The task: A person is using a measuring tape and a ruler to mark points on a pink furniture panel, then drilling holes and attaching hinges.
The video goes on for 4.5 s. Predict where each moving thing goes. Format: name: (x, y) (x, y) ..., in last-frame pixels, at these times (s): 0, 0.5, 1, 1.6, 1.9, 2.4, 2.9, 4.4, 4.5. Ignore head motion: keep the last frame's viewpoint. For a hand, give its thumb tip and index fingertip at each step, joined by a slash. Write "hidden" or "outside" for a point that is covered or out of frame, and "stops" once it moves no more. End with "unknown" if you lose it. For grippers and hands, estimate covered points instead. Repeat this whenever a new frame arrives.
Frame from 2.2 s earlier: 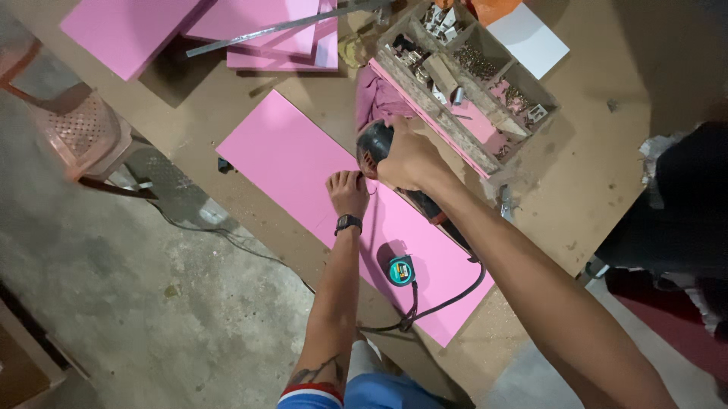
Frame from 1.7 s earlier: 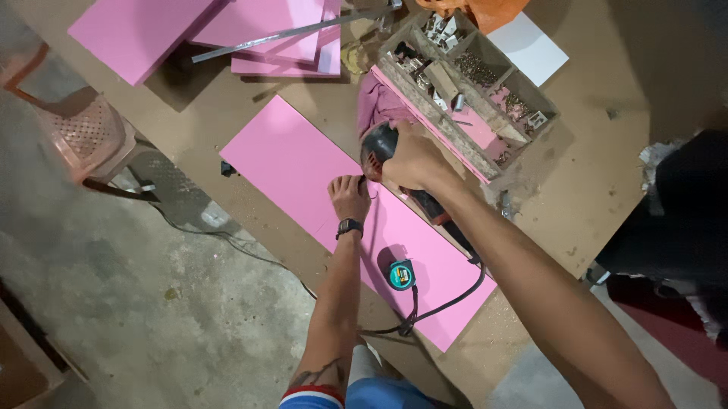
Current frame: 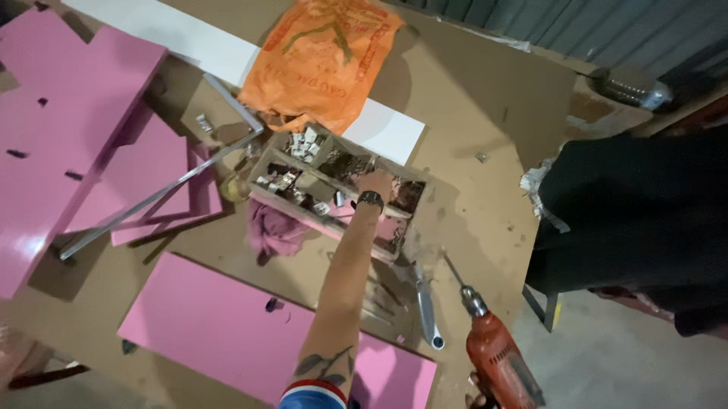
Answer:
red corded electric drill: hidden hidden hidden outside outside (323, 398) (260, 356) (231, 330) (231, 329)
small screw: hidden hidden hidden outside outside (228, 377) (200, 367) hidden hidden
left hand: (390, 195)/(387, 198) (398, 191)/(393, 198) (349, 288)/(351, 287) outside outside (274, 331)/(253, 315) (281, 312)/(265, 308) (279, 320)/(266, 313) (280, 317)/(266, 314)

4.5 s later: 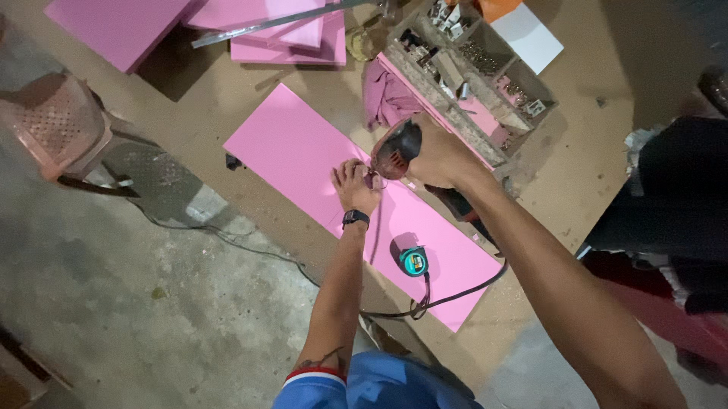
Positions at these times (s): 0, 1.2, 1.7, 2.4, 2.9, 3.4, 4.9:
red corded electric drill: (398, 150) (399, 162) (395, 160) (390, 159) (385, 163) (484, 202) hidden
left hand: (378, 180)/(371, 172) (374, 178)/(370, 169) (373, 178)/(370, 168) (375, 184)/(368, 165) (383, 176)/(365, 156) (379, 170)/(373, 164) (499, 98)/(496, 102)
right hand: (410, 186)/(411, 134) (423, 194)/(412, 147) (415, 190)/(408, 142) (410, 182)/(399, 143) (398, 195)/(393, 154) (484, 245)/(495, 216) unknown

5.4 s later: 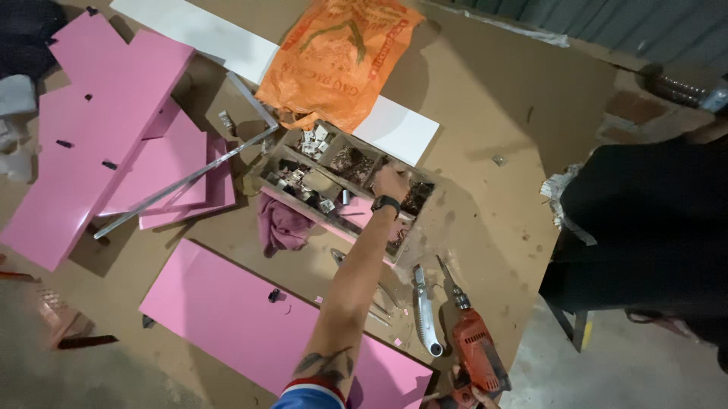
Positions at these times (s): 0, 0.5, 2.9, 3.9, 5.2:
red corded electric drill: hidden (447, 346) (480, 367) stops
silver utility knife: (427, 316) (427, 316) (427, 316) outside outside
small black hinge fitting: hidden hidden (250, 163) hidden outside
left hand: (409, 176)/(403, 186) (338, 227)/(339, 236) (263, 175)/(263, 163) (241, 397)/(259, 386) outside

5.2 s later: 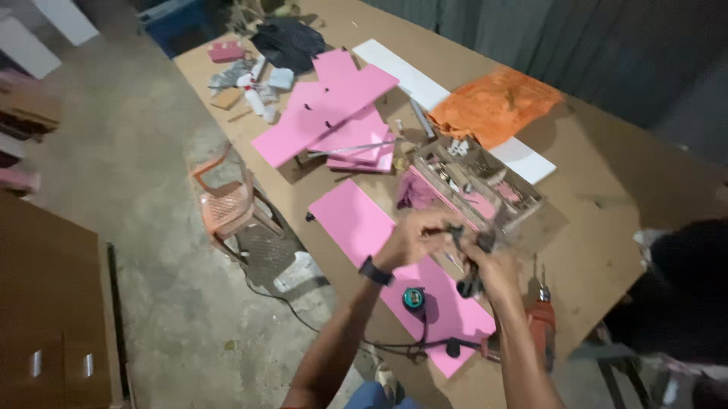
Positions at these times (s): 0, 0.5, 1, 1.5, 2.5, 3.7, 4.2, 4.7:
red corded electric drill: (543, 329) (543, 329) (543, 329) (543, 329) (538, 325) (473, 309) (474, 318) (461, 295)
silver utility knife: (474, 264) (489, 307) (505, 291) (509, 297) (508, 291) stops
small black hinge fitting: (452, 231) (393, 264) (343, 264) (306, 256) (362, 174) (405, 186) (367, 226) (384, 198)
left hand: (454, 235)/(465, 221) (397, 266)/(399, 265) (337, 262)/(338, 262) (300, 253)/(302, 253) (357, 173)/(364, 174) (400, 185)/(403, 189) (371, 227)/(370, 226) (381, 197)/(387, 194)
right hand: (464, 246)/(466, 265) (491, 278)/(490, 285) (491, 296)/(511, 284) (474, 296)/(517, 274) (506, 321)/(511, 324) (458, 345)/(456, 319) (455, 343)/(454, 321) (445, 328)/(446, 314)

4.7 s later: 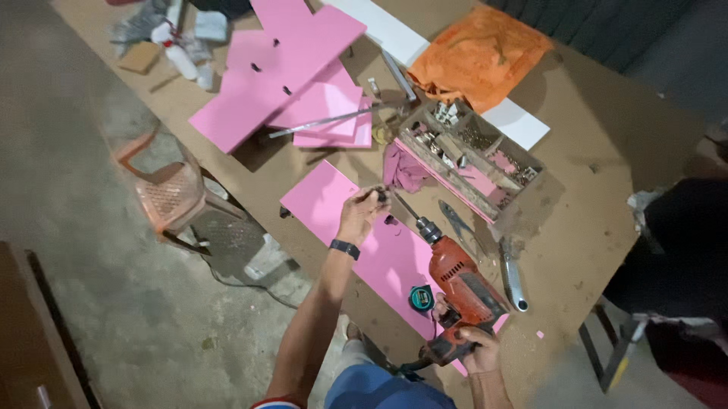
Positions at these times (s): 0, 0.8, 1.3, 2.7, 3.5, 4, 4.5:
red corded electric drill: (466, 284) (459, 290) (461, 294) (469, 301) (502, 308) (520, 328) hidden
small black hinge fitting: (381, 194) (386, 200) (397, 206) (385, 209) (335, 257) (351, 259) (354, 258)
small screw: hidden (389, 196) (400, 204) (408, 205) (422, 206) (429, 237) hidden
left hand: (379, 195)/(383, 188) (388, 207)/(394, 204) (397, 218)/(404, 210) (379, 214)/(383, 203) (344, 254)/(342, 252) (357, 261)/(354, 250) (359, 261)/(350, 253)
right hand: (463, 331)/(459, 312) (467, 344)/(450, 316) (473, 357)/(441, 319) (482, 361)/(454, 321) (501, 361)/(480, 318) (523, 389)/(503, 349) unknown

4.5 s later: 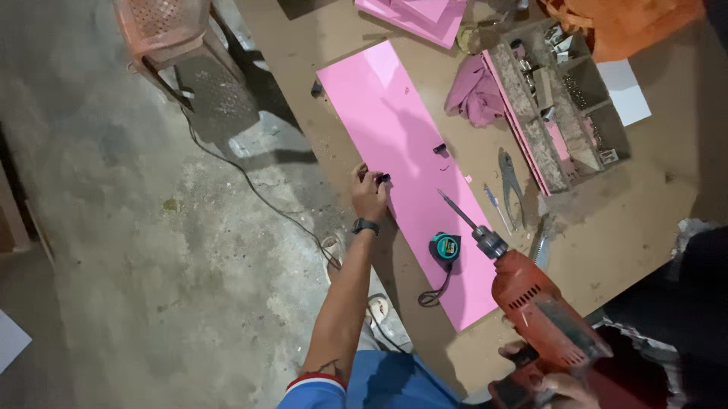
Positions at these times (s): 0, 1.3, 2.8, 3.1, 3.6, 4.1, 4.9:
red corded electric drill: hidden (530, 264) (423, 186) (424, 182) (423, 181) (423, 175) (419, 174)

